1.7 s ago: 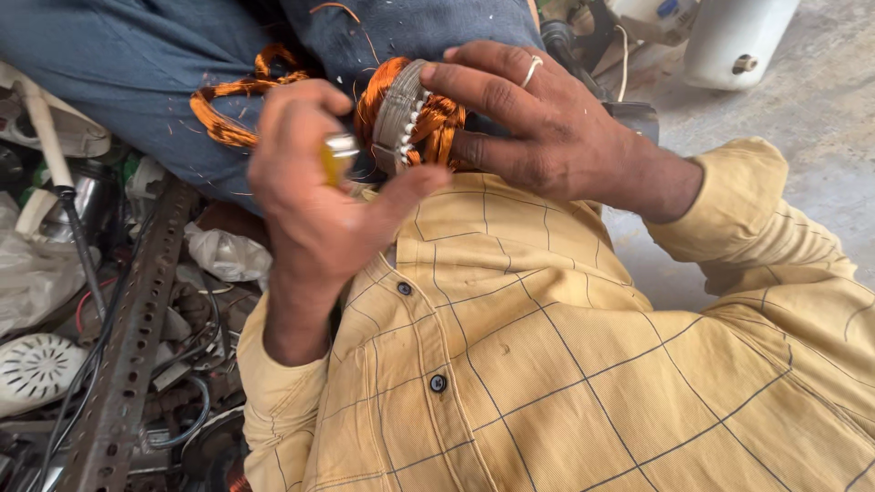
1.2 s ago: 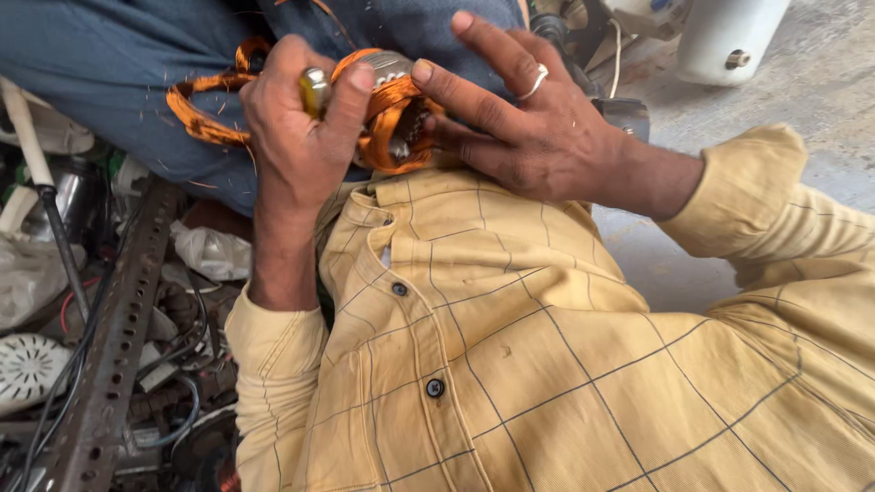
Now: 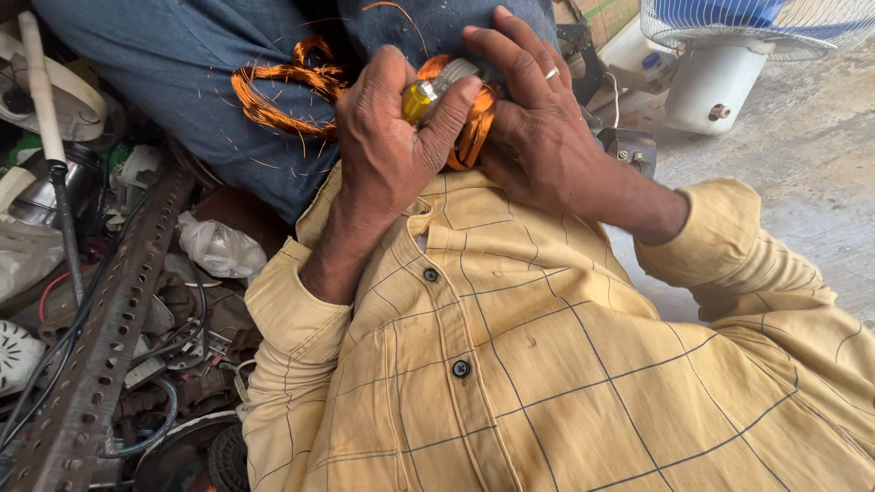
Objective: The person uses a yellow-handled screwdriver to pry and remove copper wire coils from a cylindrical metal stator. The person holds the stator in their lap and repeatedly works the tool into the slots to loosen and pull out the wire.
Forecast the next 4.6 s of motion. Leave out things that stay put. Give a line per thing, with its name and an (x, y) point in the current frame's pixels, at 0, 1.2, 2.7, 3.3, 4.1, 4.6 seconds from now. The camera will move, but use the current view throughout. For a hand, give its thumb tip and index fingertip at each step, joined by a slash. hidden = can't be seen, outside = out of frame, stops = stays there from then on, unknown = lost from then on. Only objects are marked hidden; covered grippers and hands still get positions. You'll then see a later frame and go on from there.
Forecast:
metal stator with copper windings: (451, 109) (461, 127) (467, 136) (467, 125) (460, 141) (461, 135)
yellow-handled screwdriver: (418, 98) (436, 131) (441, 140) (444, 131) (414, 128) (416, 129)
left hand: (472, 80)/(411, 98) (502, 136)/(428, 137) (504, 142)/(436, 141) (510, 138)/(437, 136) (410, 139)/(432, 114) (405, 143)/(428, 117)
right hand: (478, 154)/(454, 102) (477, 152)/(472, 121) (481, 171)/(476, 125) (480, 149)/(464, 122) (487, 159)/(468, 124) (481, 158)/(466, 113)

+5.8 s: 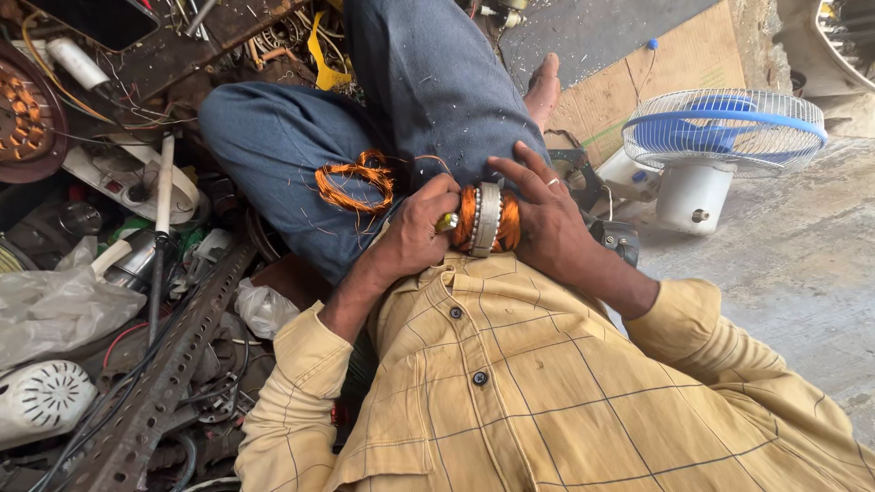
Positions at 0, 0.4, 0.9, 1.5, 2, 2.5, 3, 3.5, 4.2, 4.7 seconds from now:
metal stator with copper windings: (487, 220) (487, 222) (483, 211) (487, 208) (481, 207) (485, 208) (487, 202) (474, 203) (467, 191) (482, 189)
yellow-handled screwdriver: (447, 221) (448, 236) (444, 228) (442, 224) (437, 214) (442, 218) (435, 202) (392, 196) (445, 219) (482, 223)
left hand: (450, 225)/(463, 210) (454, 226)/(469, 205) (454, 215)/(467, 200) (449, 216)/(466, 196) (450, 217)/(467, 193) (453, 218)/(467, 195) (458, 206)/(461, 187) (422, 192)/(434, 165) (477, 237)/(476, 146) (480, 226)/(493, 145)
right hand: (501, 236)/(489, 205) (505, 227)/(494, 207) (500, 217)/(494, 207) (503, 214)/(498, 184) (517, 218)/(499, 188) (509, 222)/(493, 189) (502, 218)/(500, 194) (512, 218)/(504, 194) (507, 201)/(495, 177) (510, 199)/(502, 178)

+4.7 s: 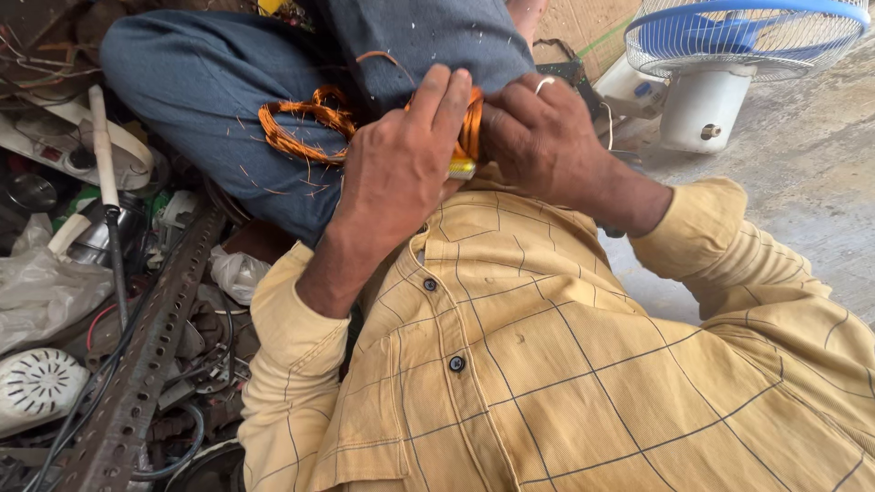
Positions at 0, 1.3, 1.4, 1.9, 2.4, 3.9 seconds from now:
yellow-handled screwdriver: (458, 168) (470, 162) (473, 164) (480, 168) (483, 169) (468, 169)
left hand: (456, 172)/(460, 70) (472, 176)/(458, 70) (472, 175)/(459, 69) (460, 136)/(461, 74) (460, 135)/(460, 78) (469, 174)/(458, 90)
right hand: (488, 136)/(476, 111) (482, 116)/(471, 104) (484, 118)/(470, 107) (460, 130)/(460, 112) (462, 128)/(456, 118) (493, 130)/(482, 117)

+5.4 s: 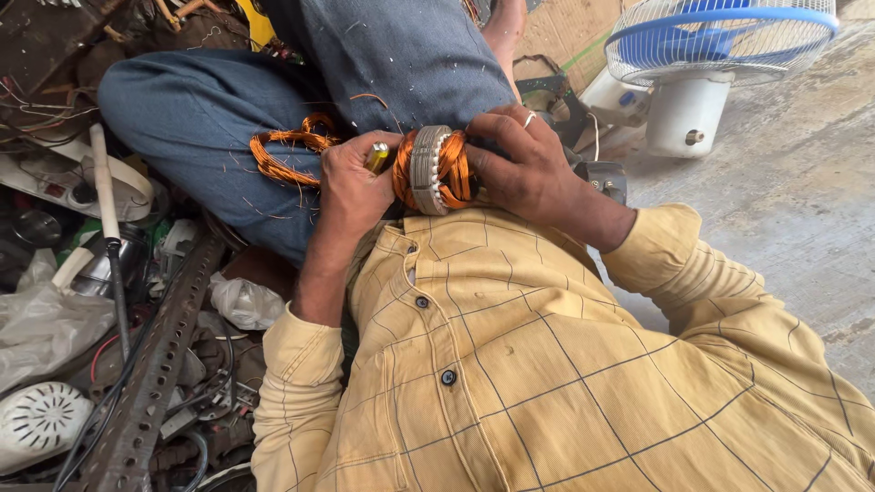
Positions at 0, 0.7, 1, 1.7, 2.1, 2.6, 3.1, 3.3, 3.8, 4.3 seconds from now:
metal stator with copper windings: (432, 169) (440, 166) (439, 168) (443, 161) (446, 154) (445, 136) (438, 124) (418, 118) stops
yellow-handled screwdriver: (377, 156) (394, 147) (382, 155) (389, 183) (395, 168) (422, 181) (403, 150) (364, 128) (367, 135) (368, 125)
left hand: (415, 152)/(406, 141) (420, 142)/(402, 142) (420, 148)/(400, 144) (433, 231)/(410, 143) (452, 215)/(419, 132) (470, 196)/(434, 79) (452, 184)/(429, 67) (432, 187)/(420, 68) (431, 190)/(417, 79) (432, 177)/(402, 91)
right hand: (477, 177)/(461, 145) (476, 182)/(462, 153) (472, 181)/(462, 152) (483, 175)/(471, 136) (473, 171)/(463, 137) (465, 135)/(457, 105) (478, 139)/(475, 116) (468, 133)/(471, 115) (460, 143)/(465, 127) (477, 146)/(477, 112)

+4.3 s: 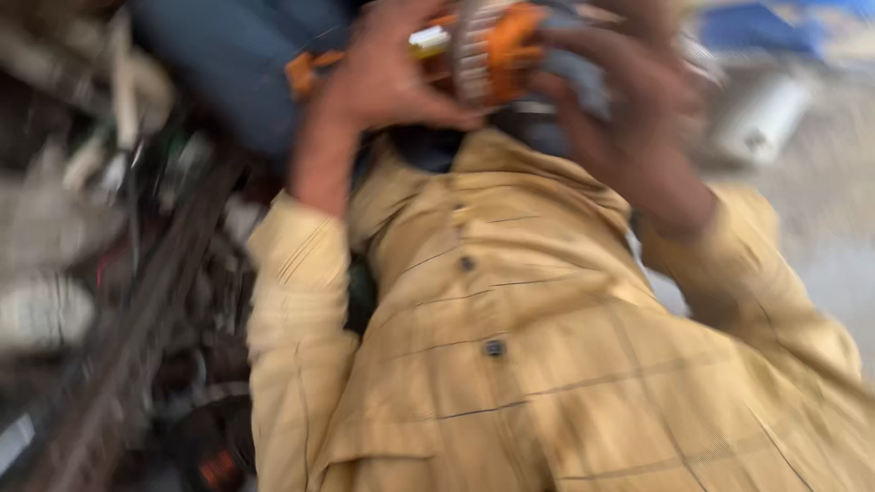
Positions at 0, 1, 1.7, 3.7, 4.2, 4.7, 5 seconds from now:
metal stator with copper windings: (485, 52) (487, 13) (474, 67) (480, 83) (484, 84) (478, 74) (481, 60)
yellow-handled screwdriver: (428, 41) outside (425, 55) (426, 74) (433, 73) (428, 65) (419, 50)
left hand: (482, 122)/(477, 9) (472, 92)/outside (463, 145)/outside (467, 159)/(499, 14) (471, 152)/(500, 13) (466, 139)/(487, 9) (467, 138)/outside
right hand: (550, 93)/(565, 51) (334, 450)/(305, 427) (347, 447)/(376, 417) unknown

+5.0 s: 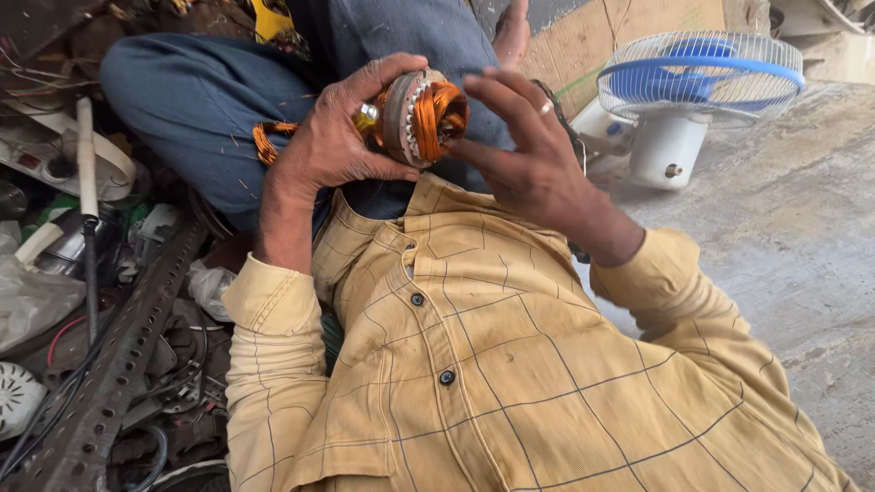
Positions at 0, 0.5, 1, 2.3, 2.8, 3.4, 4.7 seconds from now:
metal stator with copper windings: (420, 119) (444, 125) (450, 124) (449, 139) (451, 144) (439, 129) (435, 118)
yellow-handled screwdriver: (365, 119) (406, 136) (420, 140) (418, 146) (420, 152) (396, 133) (385, 124)
left hand: (421, 185)/(423, 64) (445, 183)/(446, 67) (452, 176)/(465, 69) (450, 198)/(454, 82) (450, 201)/(456, 87) (440, 193)/(443, 72) (405, 117)/(390, 71)
right hand: (478, 156)/(455, 144) (477, 149)/(475, 135) (486, 147)/(487, 137) (470, 165)/(443, 144) (476, 158)/(457, 137) (480, 161)/(481, 125) (456, 161)/(446, 61)

